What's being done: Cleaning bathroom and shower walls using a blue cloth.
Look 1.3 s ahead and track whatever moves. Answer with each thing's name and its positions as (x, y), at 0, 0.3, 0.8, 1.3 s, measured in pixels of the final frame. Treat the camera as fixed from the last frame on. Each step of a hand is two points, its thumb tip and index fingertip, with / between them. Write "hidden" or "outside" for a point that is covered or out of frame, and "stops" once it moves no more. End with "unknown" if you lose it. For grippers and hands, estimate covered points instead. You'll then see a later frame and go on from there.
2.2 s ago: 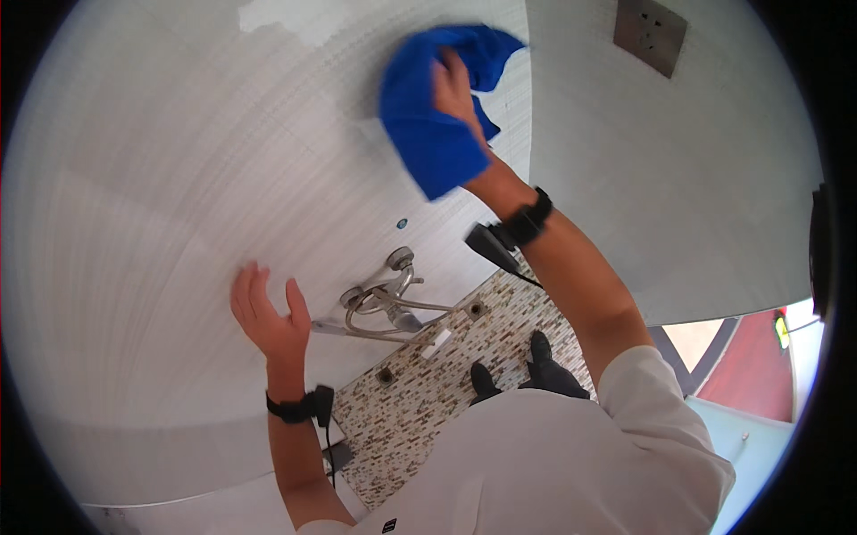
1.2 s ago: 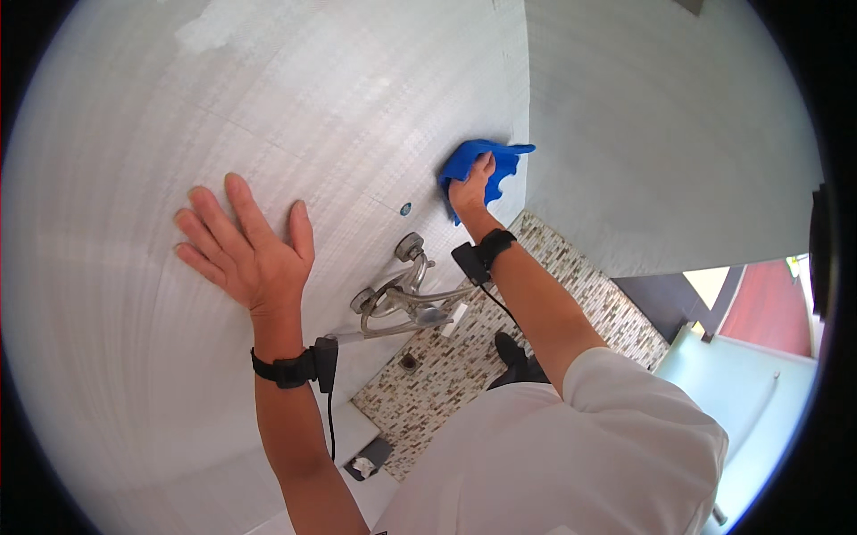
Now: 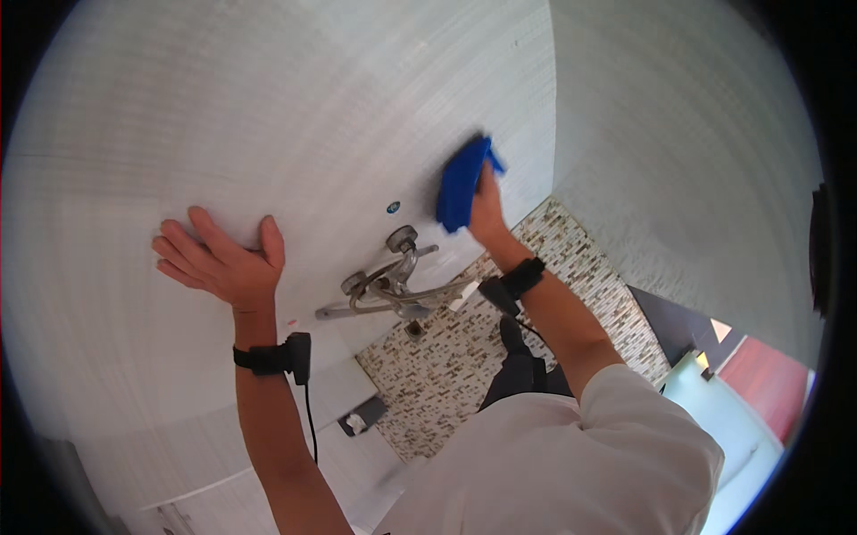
blue cleaning cloth: (463, 181) (480, 142) (488, 132) (459, 191)
left hand: (267, 209)/(197, 199) (265, 209)/(191, 201) (267, 204)/(195, 194) (235, 208)/(186, 204)
right hand: (454, 181)/(462, 161) (455, 177)/(453, 154) (481, 148)/(479, 137) (452, 216)/(441, 210)

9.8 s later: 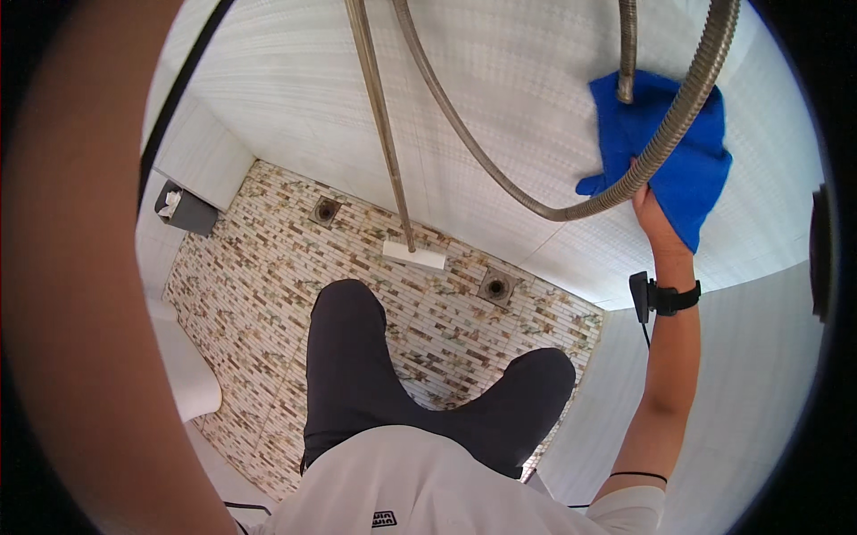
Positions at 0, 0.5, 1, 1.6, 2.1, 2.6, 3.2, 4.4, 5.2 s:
blue cleaning cloth: (663, 147) (660, 192) (699, 228) hidden hidden hidden hidden hidden hidden
right hand: (629, 160)/(643, 137) (617, 190)/(664, 165) (677, 210)/(672, 195) unknown

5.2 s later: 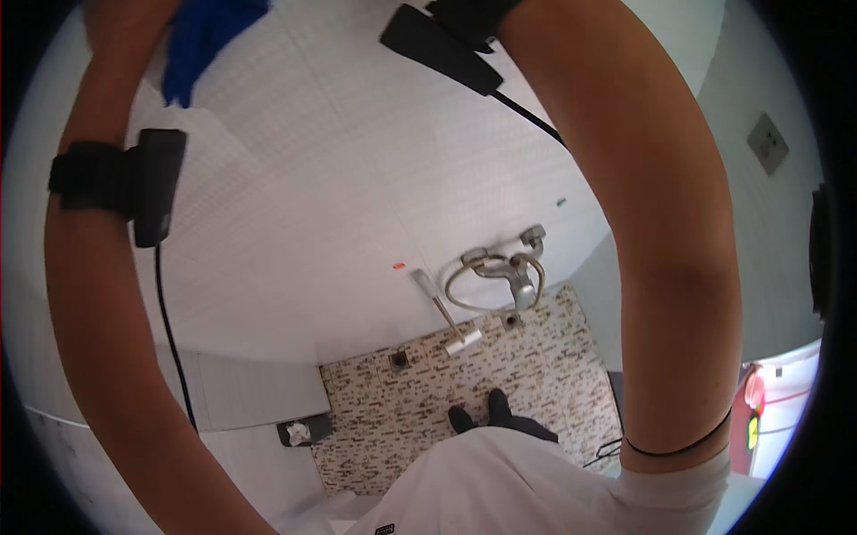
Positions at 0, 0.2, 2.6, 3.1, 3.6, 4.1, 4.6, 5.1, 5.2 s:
blue cleaning cloth: (237, 31) (254, 75) hidden hidden (116, 104) (119, 230) (58, 261) (154, 305) (191, 304)

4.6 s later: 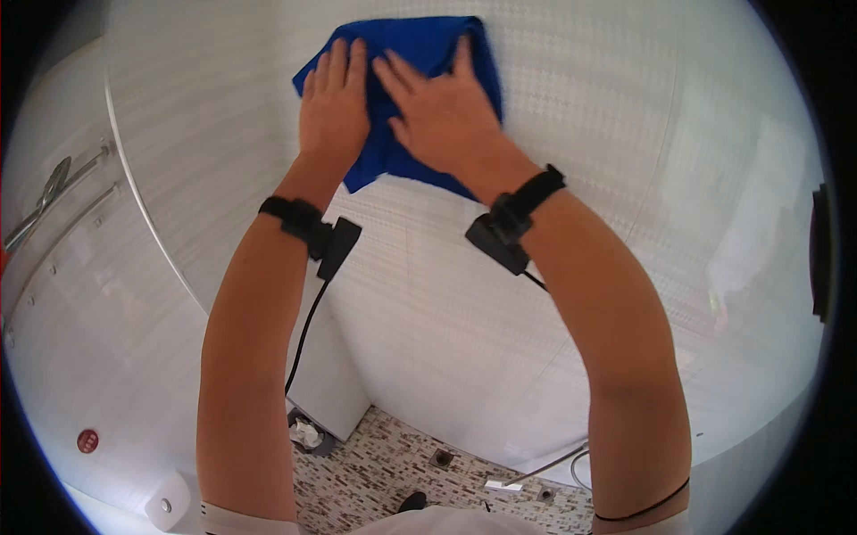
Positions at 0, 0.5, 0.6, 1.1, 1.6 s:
blue cleaning cloth: (402, 96) (390, 243) (422, 280) (551, 352) (718, 303)
left hand: (353, 85)/(359, 42) (363, 260)/(350, 233) (398, 299)/(384, 273) (541, 368)/(539, 331) (715, 312)/(743, 268)
right hand: (397, 115)/(384, 60) (392, 270)/(372, 243) (419, 306)/(399, 280) (543, 375)/(547, 352) (698, 315)/(728, 279)

